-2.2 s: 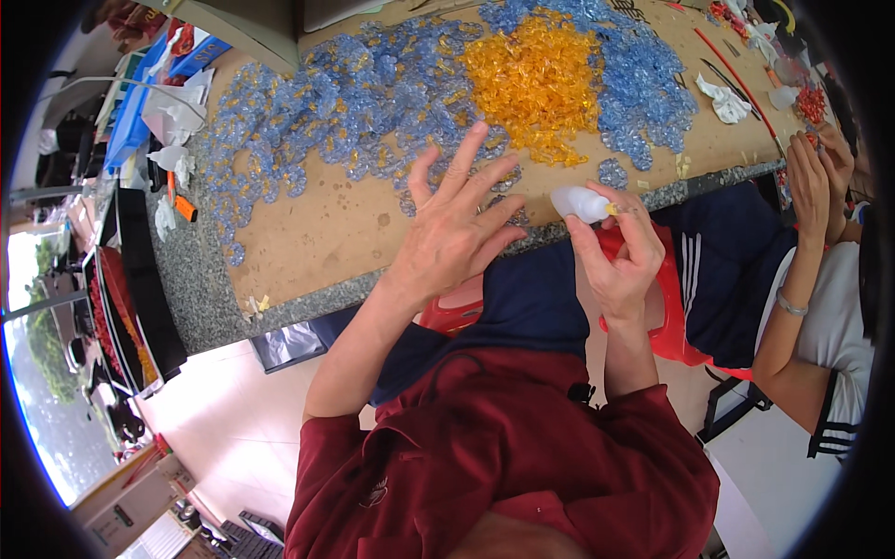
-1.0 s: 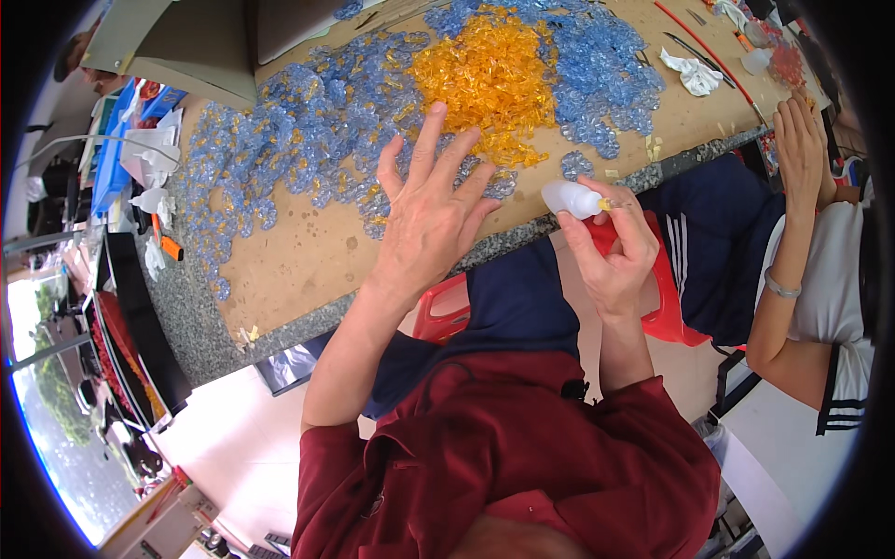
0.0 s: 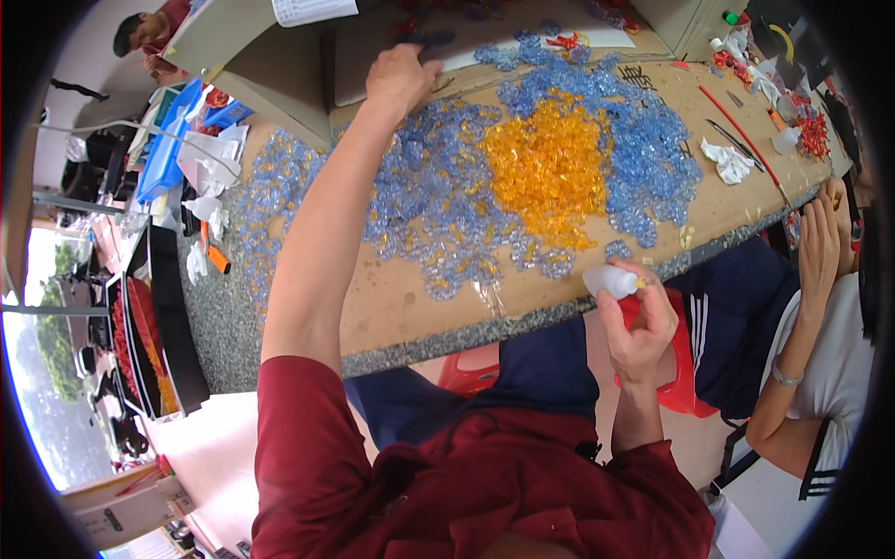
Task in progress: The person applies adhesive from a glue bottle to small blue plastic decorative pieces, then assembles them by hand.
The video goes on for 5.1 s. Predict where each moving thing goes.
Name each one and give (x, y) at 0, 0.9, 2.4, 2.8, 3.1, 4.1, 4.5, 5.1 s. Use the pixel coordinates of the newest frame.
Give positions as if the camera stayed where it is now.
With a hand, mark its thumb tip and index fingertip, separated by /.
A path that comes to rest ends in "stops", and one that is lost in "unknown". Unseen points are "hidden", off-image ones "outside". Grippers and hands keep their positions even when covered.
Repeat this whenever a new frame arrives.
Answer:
white glue bottle with yellow nozzle: (611, 281) (615, 270) (530, 347) (509, 377) (504, 374) (509, 368) (535, 303) (514, 283)
blue plastic flower piece: (436, 38) (435, 41) (460, 333) (455, 344) (456, 344) (458, 341) (463, 348) (489, 347)
blue plastic flower piece: (419, 60) (405, 45) (422, 352) (419, 363) (422, 364) (423, 363) (430, 367) (457, 355)
left hand: (439, 64)/(422, 49) (431, 54)/(411, 43) (445, 333)/(452, 321) (446, 345)/(450, 334) (445, 342)/(449, 334) (447, 345)/(451, 327) (451, 350)/(454, 338) (473, 346)/(486, 327)
right hand: (602, 293)/(620, 267) (604, 288)/(622, 259) (524, 351)/(536, 313) (505, 380)/(518, 343) (501, 377)/(513, 343) (507, 370)/(521, 336) (538, 308)/(549, 280) (598, 248)/(604, 232)

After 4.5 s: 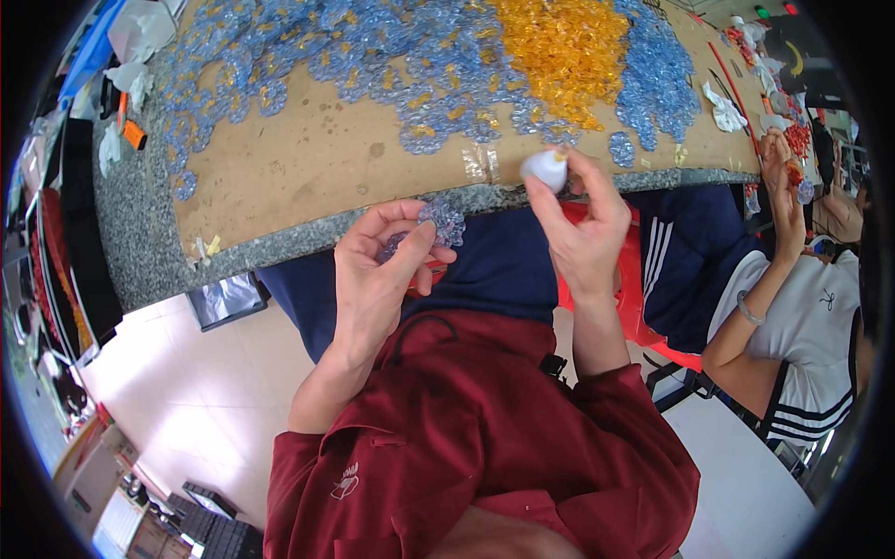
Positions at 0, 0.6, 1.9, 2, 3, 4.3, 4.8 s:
white glue bottle with yellow nozzle: (545, 170) (522, 143) stops
blue plastic flower piece: (442, 221) (468, 223) (482, 224) (482, 224) (484, 215) stops
blue plastic flower piece: (394, 246) (429, 231) (431, 250) stops
small orange plastic piece: hidden (590, 127) (498, 217) (496, 217) (492, 211) (500, 215) (496, 220)
left hand: (423, 224)/(425, 210) (451, 220)/(464, 200) (472, 235)/(469, 206) (473, 235)/(470, 205) (468, 227)/(476, 206) (475, 226)/(487, 206) (477, 228)/(490, 210)
right hand: (534, 183)/(554, 153) (600, 137)/(609, 122) (513, 234)/(518, 217) (512, 236)/(516, 218) (512, 236)/(510, 217) stops

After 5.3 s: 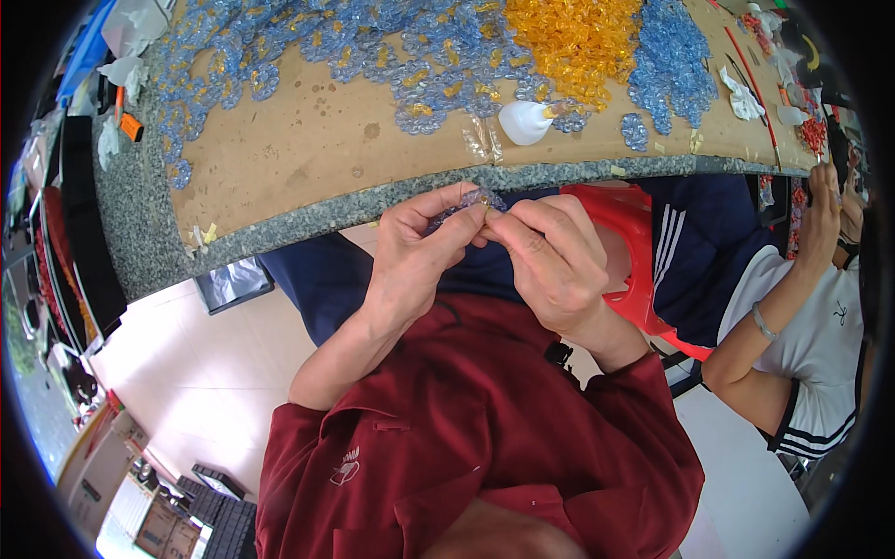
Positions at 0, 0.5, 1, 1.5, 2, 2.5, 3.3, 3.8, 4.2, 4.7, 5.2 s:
white glue bottle with yellow nozzle: (526, 122) (526, 122) (526, 122) (526, 122) (550, 187) (521, 208) (522, 208) (520, 245) (512, 244) (509, 240) (549, 153)
blue plastic flower piece: (482, 204) (477, 201) (466, 195) (372, 110) stops
blue plastic flower piece: (439, 221) (433, 220) (420, 222) (314, 144) (425, 210) (472, 229) (450, 209) (432, 208) (435, 205) (433, 204) (430, 211)
small orange plastic piece: (487, 204) (483, 203) (476, 199) (373, 105) stops
left hand: (475, 208)/(487, 193) (471, 205)/(485, 191) (459, 202)/(469, 184) (342, 116)/(330, 92) (412, 213)/(427, 173) (462, 234)/(466, 193) (448, 227)/(443, 182) (415, 216)/(416, 179) stops
right hand: (510, 234)/(507, 213) (504, 232)/(502, 211) (499, 221)/(493, 199) (537, 175)/(565, 142) (529, 190)/(546, 150) (488, 223)/(502, 179) (492, 223)/(510, 180) (490, 254)/(515, 199) (489, 257)/(507, 205) (486, 252)/(504, 202) (534, 172)/(562, 130)

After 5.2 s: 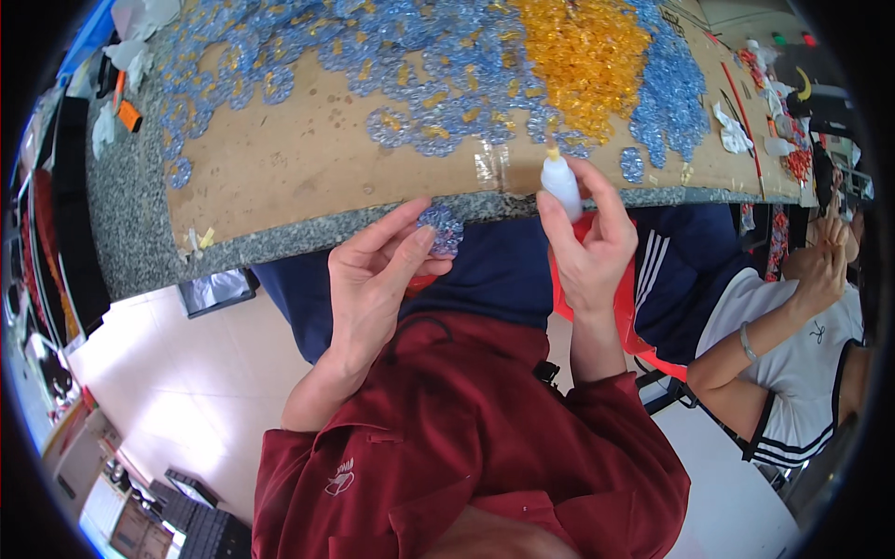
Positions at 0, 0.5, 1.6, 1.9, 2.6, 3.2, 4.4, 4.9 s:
white glue bottle with yellow nozzle: (561, 184) (542, 152) stops
blue plastic flower piece: (439, 231) (455, 232) (483, 239) (480, 234) (484, 239) (481, 242) (476, 228) (475, 228)
small orange plastic piece: hidden (609, 136) (494, 231) (489, 229) (492, 236) (485, 243) (485, 229) (480, 229)
left hand: (427, 236)/(427, 201) (439, 236)/(440, 203) (471, 243)/(473, 209) (468, 239)/(470, 206) (472, 246)/(478, 217) (469, 241)/(483, 228) (470, 224)/(476, 204) (469, 228)/(478, 208)
right hand: (541, 200)/(571, 162) (616, 148)/(625, 132) (499, 246)/(510, 224) (496, 250)/(504, 227) (502, 256)/(507, 233) (505, 267)/(506, 243) (503, 242)/(502, 221) (504, 248)/(499, 228)

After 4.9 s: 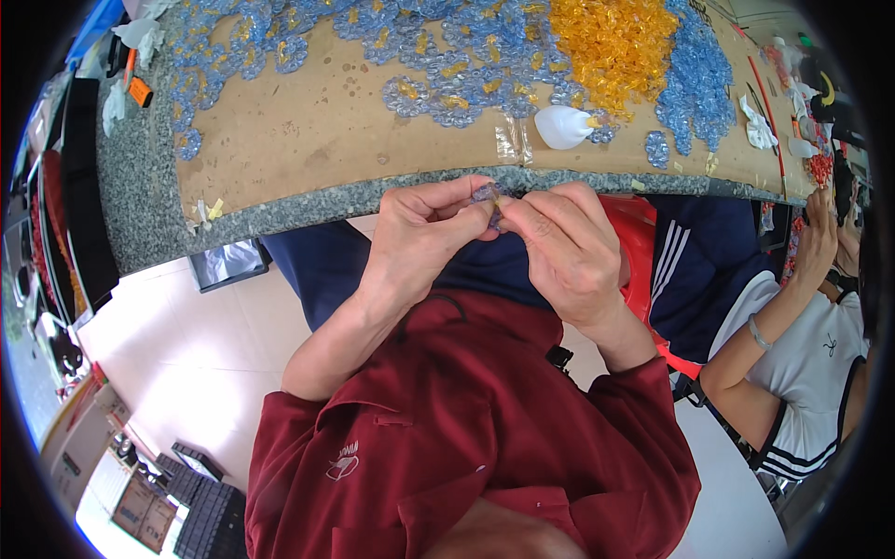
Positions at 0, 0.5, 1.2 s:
blue plastic flower piece: (491, 204) (492, 208) (356, 105)
small orange plastic piece: (496, 205) (500, 206) (360, 100)
left hand: (484, 204)/(494, 183) (473, 200)/(492, 186) (344, 106)/(348, 89)
right hand: (521, 226)/(516, 204) (526, 224)/(520, 205) (543, 208)/(551, 185)

